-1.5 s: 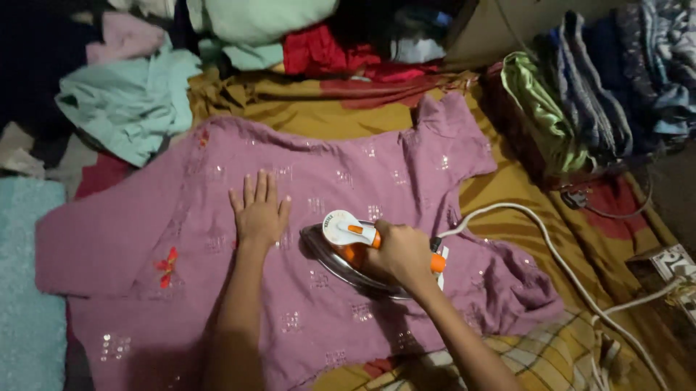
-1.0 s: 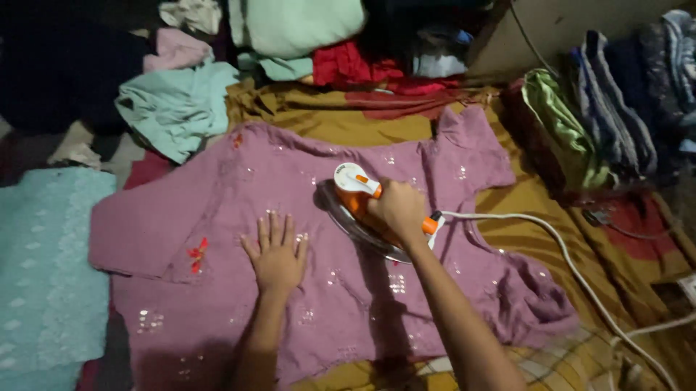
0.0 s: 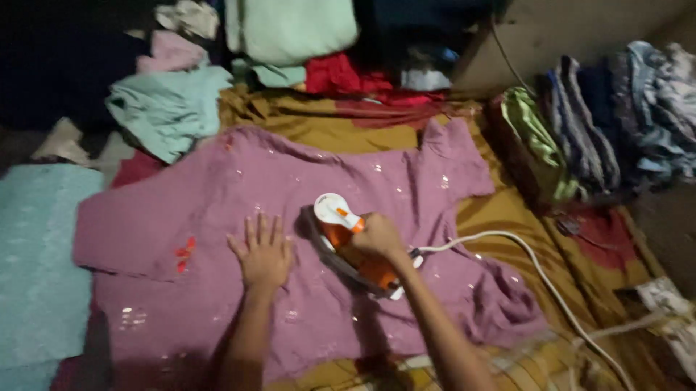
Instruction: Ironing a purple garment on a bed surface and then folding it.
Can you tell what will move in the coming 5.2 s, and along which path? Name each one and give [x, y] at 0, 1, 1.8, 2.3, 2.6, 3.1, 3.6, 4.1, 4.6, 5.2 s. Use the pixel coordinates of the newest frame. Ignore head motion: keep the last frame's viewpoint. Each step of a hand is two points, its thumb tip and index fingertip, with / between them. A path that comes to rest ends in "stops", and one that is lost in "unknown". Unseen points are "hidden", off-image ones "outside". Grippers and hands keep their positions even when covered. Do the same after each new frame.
orange and white electric iron: [360, 248] [343, 207] [357, 266] [360, 292] [359, 271] [344, 202] [351, 239] [367, 292] [358, 274] [349, 205]
right hand: [359, 242]/[357, 236] [339, 193]/[345, 185] [358, 253]/[357, 244] [363, 285]/[364, 274] [358, 263]/[358, 253] [342, 186]/[347, 179] [351, 226]/[351, 218] [372, 281]/[373, 271] [348, 262]/[361, 252] [348, 187]/[353, 179]

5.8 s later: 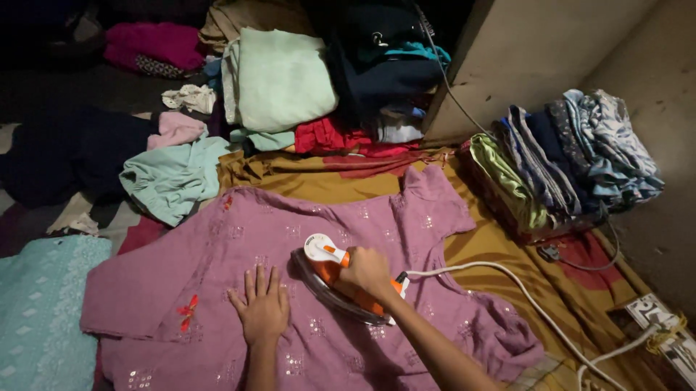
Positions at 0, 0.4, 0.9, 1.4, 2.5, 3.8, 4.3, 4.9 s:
orange and white electric iron: [347, 280] [347, 298] [349, 293] [340, 263] [339, 264] [333, 275] [324, 255] [339, 317]
right hand: [348, 269]/[350, 261] [347, 289]/[350, 280] [347, 282]/[348, 272] [339, 253]/[342, 244] [340, 253]/[343, 245] [328, 262]/[333, 256] [320, 244]/[327, 237] [328, 313]/[331, 283]

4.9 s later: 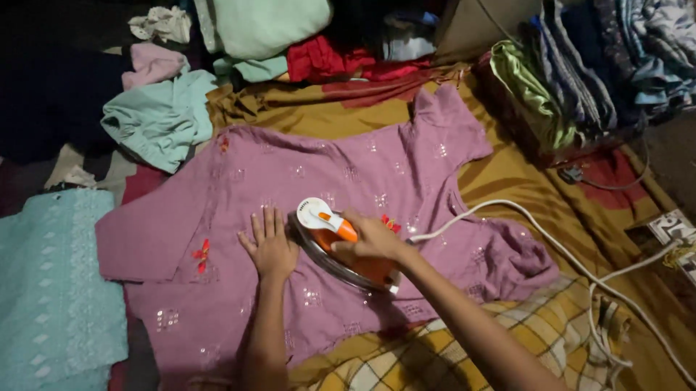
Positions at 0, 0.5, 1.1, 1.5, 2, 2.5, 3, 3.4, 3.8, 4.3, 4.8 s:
orange and white electric iron: [346, 249] [348, 238] [326, 179] [328, 184] [344, 221] [360, 246] [348, 198] [344, 184] [343, 180] [344, 179] [352, 205]
right hand: [334, 246]/[336, 217] [345, 238]/[345, 215] [326, 172]/[329, 157] [327, 176]/[330, 157] [342, 215]/[348, 198] [358, 239]/[363, 224] [346, 191]/[347, 171] [346, 174]/[345, 158] [342, 172]/[346, 158] [345, 171]/[348, 156] [353, 201]/[356, 184]

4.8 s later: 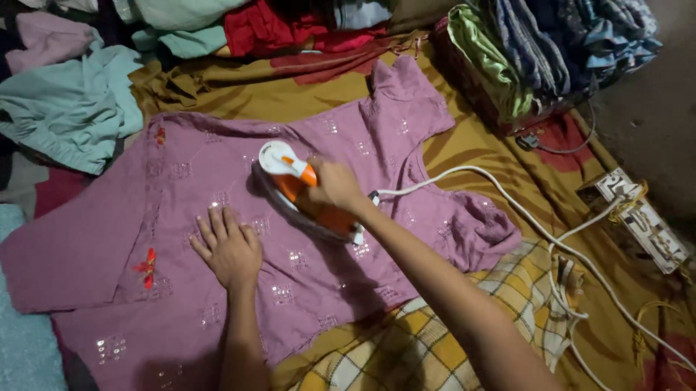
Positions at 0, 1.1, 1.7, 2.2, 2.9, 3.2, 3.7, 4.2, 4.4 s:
orange and white electric iron: [312, 194] [321, 237] [305, 206] [293, 188] [294, 190] [295, 191] [311, 225] [315, 228] [304, 204]
right hand: [313, 189]/[314, 171] [310, 239]/[320, 220] [308, 202]/[304, 186] [296, 184]/[293, 169] [294, 184]/[291, 167] [293, 182]/[292, 167] [310, 215]/[301, 198] [311, 223]/[312, 206] [302, 197]/[302, 181]

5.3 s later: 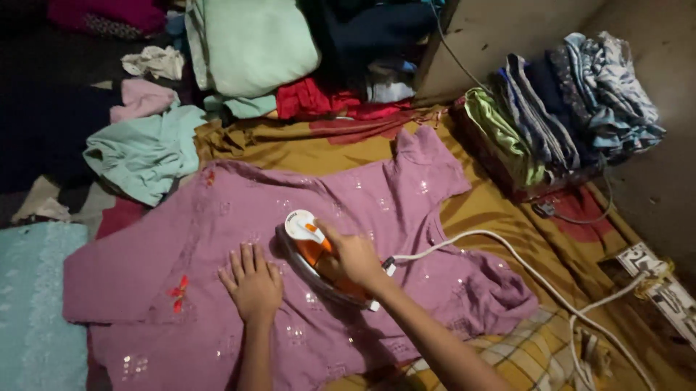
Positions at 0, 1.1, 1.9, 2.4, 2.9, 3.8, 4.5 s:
orange and white electric iron: [332, 262] [329, 223] [331, 225] [347, 281] [351, 292] [328, 219] [335, 250]
left hand: [270, 262]/[254, 243] [273, 262]/[257, 243] [276, 264]/[258, 241] [269, 263]/[260, 243] [274, 275]/[266, 252] [278, 282]/[264, 255] [271, 281]/[255, 255]
right hand: [329, 254]/[318, 217] [323, 212]/[329, 199] [329, 222]/[332, 206] [349, 281]/[347, 262] [353, 287]/[356, 272] [327, 208]/[331, 199] [329, 240]/[335, 232]

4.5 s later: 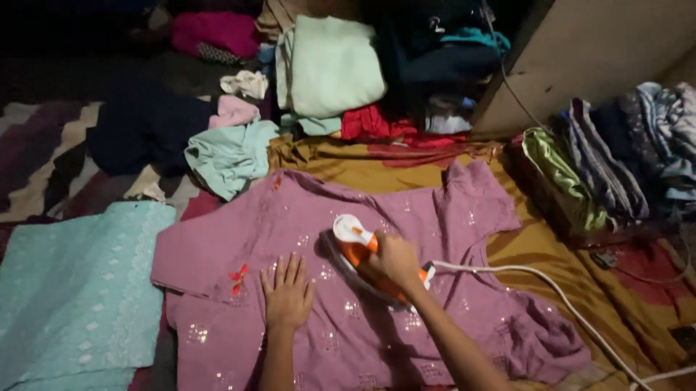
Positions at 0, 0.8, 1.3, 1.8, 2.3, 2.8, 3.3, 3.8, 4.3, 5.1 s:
orange and white electric iron: [375, 262] [380, 302] [366, 263] [365, 253] [367, 278] [368, 286] [365, 251] [359, 241] [372, 297] [361, 265]
left hand: [312, 282]/[301, 257] [314, 282]/[303, 256] [310, 286]/[298, 260] [312, 285]/[295, 258] [304, 285]/[286, 257] [306, 282]/[291, 256] stops
right hand: [371, 250]/[377, 244] [378, 292]/[381, 279] [362, 247]/[366, 236] [359, 238]/[369, 211] [351, 271]/[364, 256] [359, 288]/[373, 276] [355, 238]/[365, 229] [356, 227]/[362, 211] [371, 288]/[378, 275] [353, 252]/[364, 245]

